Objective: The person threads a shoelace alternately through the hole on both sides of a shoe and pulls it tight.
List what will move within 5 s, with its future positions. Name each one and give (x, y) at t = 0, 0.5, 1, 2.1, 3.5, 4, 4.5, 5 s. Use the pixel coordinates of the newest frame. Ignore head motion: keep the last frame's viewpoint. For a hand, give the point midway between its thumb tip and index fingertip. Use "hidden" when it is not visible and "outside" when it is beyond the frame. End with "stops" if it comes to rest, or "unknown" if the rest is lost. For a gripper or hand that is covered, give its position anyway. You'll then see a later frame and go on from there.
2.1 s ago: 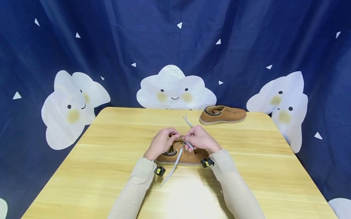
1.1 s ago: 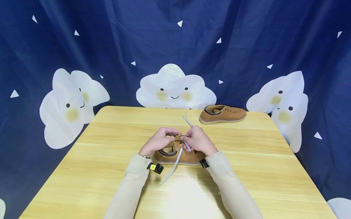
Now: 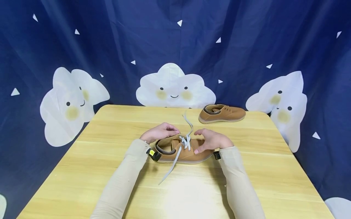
brown leather shoe: (183, 152) (183, 152) (183, 152) (182, 152) (183, 152) (179, 150) (164, 138) (160, 130)
light gray shoelace: (184, 144) (184, 142) (184, 142) (184, 142) (184, 143) (180, 142) (164, 130) (159, 123)
left hand: (178, 133) (174, 126) (165, 119) (174, 134) (160, 156) (158, 153) (142, 141) (139, 134)
right hand: (193, 143) (193, 149) (193, 150) (193, 150) (207, 151) (203, 148) (186, 139) (180, 132)

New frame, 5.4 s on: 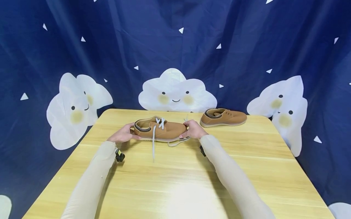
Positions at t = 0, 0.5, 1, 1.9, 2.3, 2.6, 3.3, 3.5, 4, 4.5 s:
brown leather shoe: (223, 119) (223, 119) (223, 119) (223, 119) (223, 119) (223, 119) (223, 119) (223, 120) (228, 137) (218, 153)
left hand: (140, 134) (139, 129) (140, 132) (163, 115) (190, 122) (195, 123) (196, 122) (196, 122) (201, 138) (195, 157)
right hand: (179, 133) (178, 129) (178, 130) (216, 113) (248, 117) unknown

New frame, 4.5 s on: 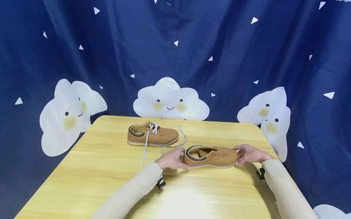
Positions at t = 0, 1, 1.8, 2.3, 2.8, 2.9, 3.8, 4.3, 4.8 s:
brown leather shoe: (211, 158) (179, 166) stops
light gray shoelace: (179, 145) (179, 145) (176, 145) (172, 146) (170, 145) (170, 145) (178, 133) (173, 146) (169, 168)
left hand: (188, 162) (152, 170) (156, 169) (155, 170) (156, 159) (159, 152) (162, 144) (155, 145) (173, 155)
right hand: (233, 159) (205, 170) (182, 147) (179, 150) (182, 147) (182, 146) (198, 146) (205, 160) (184, 158)

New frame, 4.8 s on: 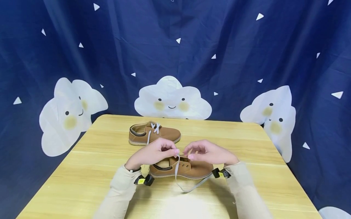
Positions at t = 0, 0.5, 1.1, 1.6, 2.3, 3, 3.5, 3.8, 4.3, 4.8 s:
light gray shoelace: (178, 181) (191, 179) (189, 189) (193, 186) (192, 185) (189, 186) (189, 185) (189, 183) (187, 183) (188, 179)
left hand: (175, 156) (172, 158) (179, 165) (172, 164) (180, 155) (188, 161) (188, 161) (188, 160) (187, 155) (184, 158)
right hand: (187, 159) (192, 169) (182, 172) (185, 176) (184, 166) (186, 174) (186, 173) (189, 168) (185, 159) (189, 155)

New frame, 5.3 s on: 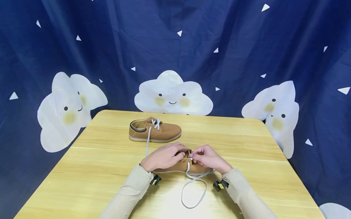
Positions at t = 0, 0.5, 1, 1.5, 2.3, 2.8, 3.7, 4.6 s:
light gray shoelace: (190, 176) (190, 177) (190, 177) (191, 176) (191, 173) (187, 162) (188, 154) (189, 156)
left hand: (185, 153) (185, 149) (187, 149) (186, 145) (180, 160) (180, 158) (185, 156) (194, 183)
right hand: (190, 160) (188, 158) (189, 156) (187, 147) (190, 125) (203, 118) (222, 111) (224, 115)

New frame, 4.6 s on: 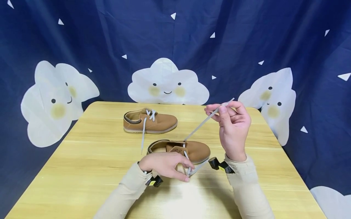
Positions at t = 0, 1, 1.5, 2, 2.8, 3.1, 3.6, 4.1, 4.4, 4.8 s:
light gray shoelace: (186, 150) (185, 152) (184, 152) (184, 153) (184, 157) (184, 158) (184, 159) (183, 161) (183, 155) (183, 155)
left hand: (191, 175) (172, 156) (171, 155) (174, 154) (173, 154) (174, 154) (178, 153) (178, 153) (177, 145) (177, 136)
right hand: (222, 107) (218, 111) (198, 123) (188, 142) (185, 150) (185, 151) (184, 154) (181, 155) (197, 144) (200, 153)

